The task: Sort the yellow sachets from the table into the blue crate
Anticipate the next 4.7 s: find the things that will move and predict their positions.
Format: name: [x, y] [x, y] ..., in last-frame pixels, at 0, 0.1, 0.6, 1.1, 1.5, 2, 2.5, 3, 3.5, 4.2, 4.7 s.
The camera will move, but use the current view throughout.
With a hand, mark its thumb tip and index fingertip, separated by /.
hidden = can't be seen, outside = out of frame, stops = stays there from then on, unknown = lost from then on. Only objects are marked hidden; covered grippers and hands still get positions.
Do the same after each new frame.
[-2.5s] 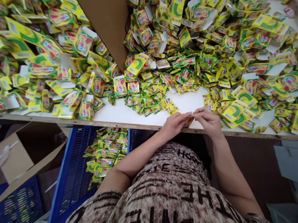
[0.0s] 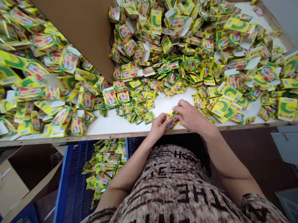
small yellow-green carton: [171, 121] [170, 119] [169, 119] [171, 121] [171, 121] [171, 121] [166, 120] [102, 178] hidden hidden hidden
small yellow-green carton: [149, 72] [149, 72] [149, 72] [149, 72] [149, 72] [149, 72] [149, 72] [149, 72] [149, 72] [148, 71] [172, 109]
bunch of yellow-green sachets: hidden hidden hidden hidden hidden hidden [185, 120] [181, 119] [146, 116] [173, 125] [191, 101]
left hand: [173, 120]/[172, 118] [176, 122]/[173, 116] [176, 122]/[175, 117] [174, 118]/[175, 116] [171, 116]/[171, 111] [172, 117]/[173, 114] [166, 120]/[166, 115] [110, 167]/[108, 172] unknown
right hand: [178, 115]/[173, 116] [178, 116]/[171, 117] [167, 127]/[169, 123] [175, 117]/[173, 115] [174, 115]/[172, 112] [174, 117]/[174, 113] [192, 114]/[189, 112] [180, 121]/[179, 116] [148, 120]/[144, 115] [174, 127]/[173, 125] [188, 103]/[188, 102]

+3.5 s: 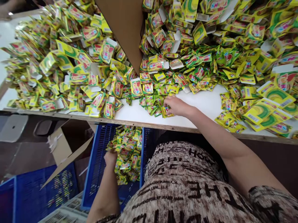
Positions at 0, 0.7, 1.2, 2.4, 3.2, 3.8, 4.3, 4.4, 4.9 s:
small yellow-green carton: [176, 64] [175, 64] [197, 107] [197, 118] [196, 118] [196, 118] [194, 119] [194, 120] [146, 146]
bunch of yellow-green sachets: [167, 110] [195, 123] [226, 100] [200, 114] hidden hidden hidden hidden hidden
right hand: [167, 114]/[165, 109] [195, 126]/[194, 123] [220, 102]/[220, 101] [201, 115]/[200, 118] [204, 114]/[204, 111] [199, 112]/[197, 109] [197, 116]/[197, 114] [199, 116]/[197, 115] [203, 82]/[210, 85]

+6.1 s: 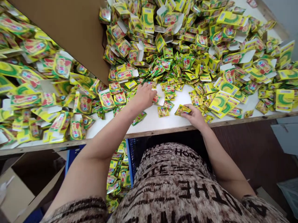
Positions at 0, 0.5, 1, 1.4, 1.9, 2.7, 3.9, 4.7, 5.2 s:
small yellow-green carton: [156, 98] [162, 110] [167, 118] [154, 123] [156, 118] [156, 125] [156, 123] [163, 118] [164, 119]
bunch of yellow-green sachets: [183, 110] [176, 100] [169, 109] [158, 115] hidden hidden hidden hidden hidden
left hand: [152, 101]/[155, 96] [163, 112]/[159, 107] [173, 120]/[165, 113] [164, 120]/[158, 116] [170, 122]/[167, 121] [161, 119]/[161, 116] [160, 119]/[159, 115] [166, 116]/[167, 111] [167, 116]/[167, 112]
right hand: [181, 114]/[182, 108] [173, 104]/[175, 99] [174, 112]/[170, 109] [160, 110]/[158, 113] [160, 126]/[161, 123] [163, 120]/[158, 116] [161, 119]/[161, 113] [170, 113]/[169, 112] [169, 115]/[169, 114]

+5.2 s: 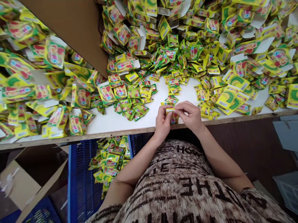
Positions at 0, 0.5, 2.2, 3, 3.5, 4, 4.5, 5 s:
small yellow-green carton: [126, 65] [126, 65] [126, 65] [137, 40] [177, 114] [179, 116] [182, 116] [181, 116]
bunch of yellow-green sachets: [171, 100] [171, 100] [176, 121] [179, 119] [182, 101] [182, 111] hidden hidden
right hand: [175, 110]/[174, 110] [174, 113]/[174, 111] [178, 121]/[172, 117] [179, 121]/[177, 119] [182, 101]/[181, 98] [183, 113]/[182, 114] [189, 111]/[185, 108] [184, 109]/[180, 106]

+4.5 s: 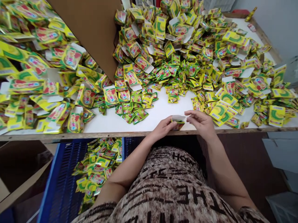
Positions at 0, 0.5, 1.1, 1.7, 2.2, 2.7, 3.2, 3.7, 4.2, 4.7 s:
small yellow-green carton: [178, 122] [177, 122] [176, 123] [138, 150] [97, 162] hidden hidden hidden hidden hidden
small yellow-green carton: [218, 110] [218, 110] [218, 110] [218, 110] [218, 110] [218, 110] [221, 113] [177, 116] [173, 121] [169, 119]
bunch of yellow-green sachets: [173, 92] [173, 92] [173, 92] [174, 91] [171, 97] [176, 125] [185, 117] [197, 106] [178, 115] hidden
left hand: [178, 123]/[181, 119] [176, 116]/[176, 112] [176, 120]/[177, 117] [141, 142]/[142, 137] [100, 163]/[96, 163] [174, 108]/[177, 106] [211, 114]/[216, 106] [180, 117]/[177, 115] [176, 121]/[173, 121] [175, 123]/[172, 118]
right hand: [184, 119]/[181, 116] [180, 116]/[177, 114] [179, 119]/[178, 116] [171, 93]/[176, 89] [174, 102]/[170, 95] [181, 125]/[174, 122] [179, 126]/[177, 121] [194, 107]/[195, 104] [181, 116]/[175, 115] [167, 122]/[167, 122]

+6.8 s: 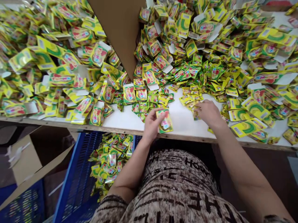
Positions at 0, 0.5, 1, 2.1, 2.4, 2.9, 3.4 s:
small yellow-green carton: [164, 121] [114, 154] hidden hidden hidden hidden hidden
yellow sachet: [196, 113] [178, 122] [178, 122] [177, 116] [181, 123] hidden hidden
bunch of green and yellow sachets: hidden hidden hidden [199, 121] [188, 126] [189, 126] [187, 129]
left hand: [166, 114]/[163, 110] [118, 148]/[116, 147] [99, 147]/[98, 144] [177, 123]/[175, 122] [187, 128]/[181, 124] [190, 132]/[189, 122] [156, 86]/[166, 80]
right hand: [195, 108]/[194, 107] [185, 93]/[184, 83] [184, 75]/[191, 61] [196, 121]/[196, 118] [186, 126]/[186, 122] [189, 128]/[189, 127] [185, 129]/[185, 126]

